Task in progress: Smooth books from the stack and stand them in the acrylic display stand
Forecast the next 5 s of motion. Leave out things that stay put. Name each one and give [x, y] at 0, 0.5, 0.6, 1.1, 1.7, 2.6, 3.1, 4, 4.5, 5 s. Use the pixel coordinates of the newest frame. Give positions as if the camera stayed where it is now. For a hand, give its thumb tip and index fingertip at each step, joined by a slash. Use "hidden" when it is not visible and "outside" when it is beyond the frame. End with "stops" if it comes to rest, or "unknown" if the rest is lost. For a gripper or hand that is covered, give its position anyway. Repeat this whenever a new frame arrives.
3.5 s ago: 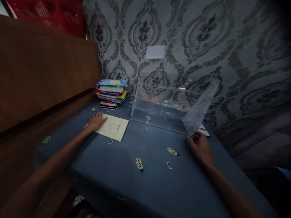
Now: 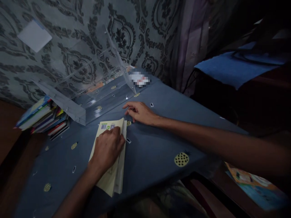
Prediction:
cream and green paperback book: [108, 153] [107, 153] [107, 153] [108, 152] [106, 150] [103, 139] [103, 140] [100, 143] [107, 142] [108, 141]
left hand: [119, 134]/[119, 134] [118, 134]/[119, 134] [118, 134]/[119, 134] [122, 136]/[121, 138] [114, 183]/[116, 156] [116, 163]/[120, 151] [114, 162]/[121, 155] [108, 155]/[112, 147] [92, 134]/[94, 129] [92, 134]/[94, 126]
right hand: [129, 112]/[121, 110] [128, 113]/[119, 110] [128, 113]/[119, 110] [127, 118]/[119, 116] [120, 122]/[119, 124] [118, 137]/[113, 136] [118, 143]/[113, 141] [124, 165]/[116, 166] [98, 137]/[96, 138] [95, 134]/[90, 131]

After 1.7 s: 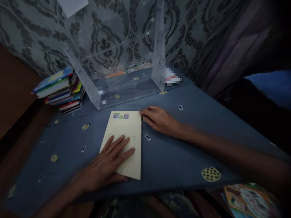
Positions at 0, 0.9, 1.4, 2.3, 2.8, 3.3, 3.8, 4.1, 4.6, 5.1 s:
cream and green paperback book: [123, 140] [124, 129] [125, 130] [120, 132] [123, 132] stops
left hand: [125, 175]/[135, 150] [134, 157]/[141, 147] [135, 156]/[140, 151] [127, 146]/[131, 140] [107, 120]/[110, 116] [108, 120]/[111, 113] [108, 120]/[110, 112] [108, 120]/[110, 112] [111, 119]/[116, 111] [128, 113]/[134, 106]
right hand: [142, 116]/[139, 118] [141, 132]/[134, 129] [141, 137]/[134, 134] [146, 162]/[136, 160] [117, 125]/[112, 126] [110, 121]/[105, 117] [120, 118]/[117, 111] [128, 116]/[124, 109] [132, 116]/[128, 109] [135, 112]/[130, 105]

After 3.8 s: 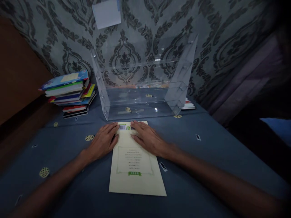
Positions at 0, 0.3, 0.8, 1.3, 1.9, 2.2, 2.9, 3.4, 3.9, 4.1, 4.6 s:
left hand: [118, 135]/[121, 126] [118, 135]/[121, 126] [122, 134]/[128, 126] [142, 132]/[149, 126] [142, 131]/[150, 126] [142, 131]/[150, 126] [140, 132]/[151, 128] [141, 134]/[151, 132] [143, 140]/[154, 138] [142, 139]/[153, 137] [140, 134]/[150, 132]
right hand: [132, 136]/[128, 126] [141, 135]/[136, 126] [146, 136]/[141, 127] [150, 132]/[145, 123] [152, 134]/[146, 124] [153, 140]/[145, 130] [153, 141]/[144, 134] [155, 145]/[146, 139] [158, 196]/[153, 164] [160, 193]/[153, 165] [160, 182]/[152, 159]

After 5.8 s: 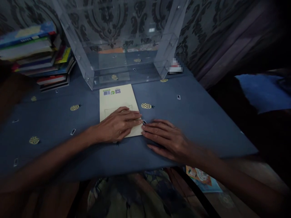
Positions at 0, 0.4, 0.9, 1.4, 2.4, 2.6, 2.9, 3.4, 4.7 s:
cream and green paperback book: [120, 109] [119, 109] [118, 111] [115, 113] [112, 111] [114, 112] [116, 112] [122, 116] [131, 120]
left hand: [133, 127]/[146, 123] [133, 137]/[147, 133] [125, 146]/[137, 140] [102, 150]/[113, 143] [92, 151]/[103, 144] [91, 151]/[103, 143] [91, 151]/[103, 143] [91, 147]/[102, 141] [109, 113]/[112, 108]
right hand: [148, 144]/[138, 135] [152, 149]/[141, 144] [152, 149]/[143, 145] [150, 148]/[141, 146] [106, 153]/[94, 134] [103, 132]/[94, 119] [101, 107]/[96, 100] [114, 99]/[112, 91] [137, 103]/[134, 93]

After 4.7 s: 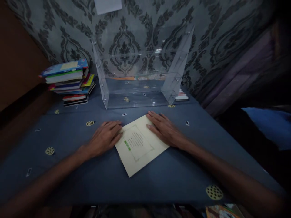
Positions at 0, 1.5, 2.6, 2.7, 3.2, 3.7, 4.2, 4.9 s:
cream and green paperback book: [141, 141] [143, 142] [142, 139] [142, 139] [141, 140] [139, 149] [137, 170] [140, 134]
left hand: [122, 132]/[124, 128] [158, 127]/[157, 116] [166, 168]/[173, 153] [165, 168]/[172, 154] [154, 163]/[155, 143] [146, 179]/[148, 151] [132, 204]/[145, 174] [107, 139]/[108, 130]
right hand: [147, 126]/[144, 115] [167, 116]/[158, 109] [174, 150]/[164, 134] [173, 150]/[164, 134] [171, 160]/[163, 142] [168, 185]/[163, 160] [180, 211]/[163, 195] [169, 140]/[167, 140]

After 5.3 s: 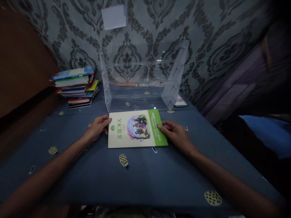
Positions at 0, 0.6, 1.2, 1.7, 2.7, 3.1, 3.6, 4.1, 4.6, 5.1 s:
cream and green paperback book: [136, 128] [137, 137] stops
left hand: [116, 119]/[112, 122] [125, 112]/[124, 117] [126, 112]/[131, 112] [118, 124]/[120, 121] [139, 122]/[142, 119] [149, 142]/[154, 136] [154, 171]/[159, 158] [152, 166]/[158, 156] [151, 163]/[157, 155] [134, 134]/[138, 130]
right hand: [156, 125]/[157, 126] [155, 153]/[156, 157] [143, 168]/[136, 179] [124, 129]/[116, 118] [145, 112]/[139, 107] [145, 112]/[139, 109] [145, 114]/[139, 110] [148, 114]/[142, 111] [148, 113]/[143, 109] [146, 119]/[141, 114]

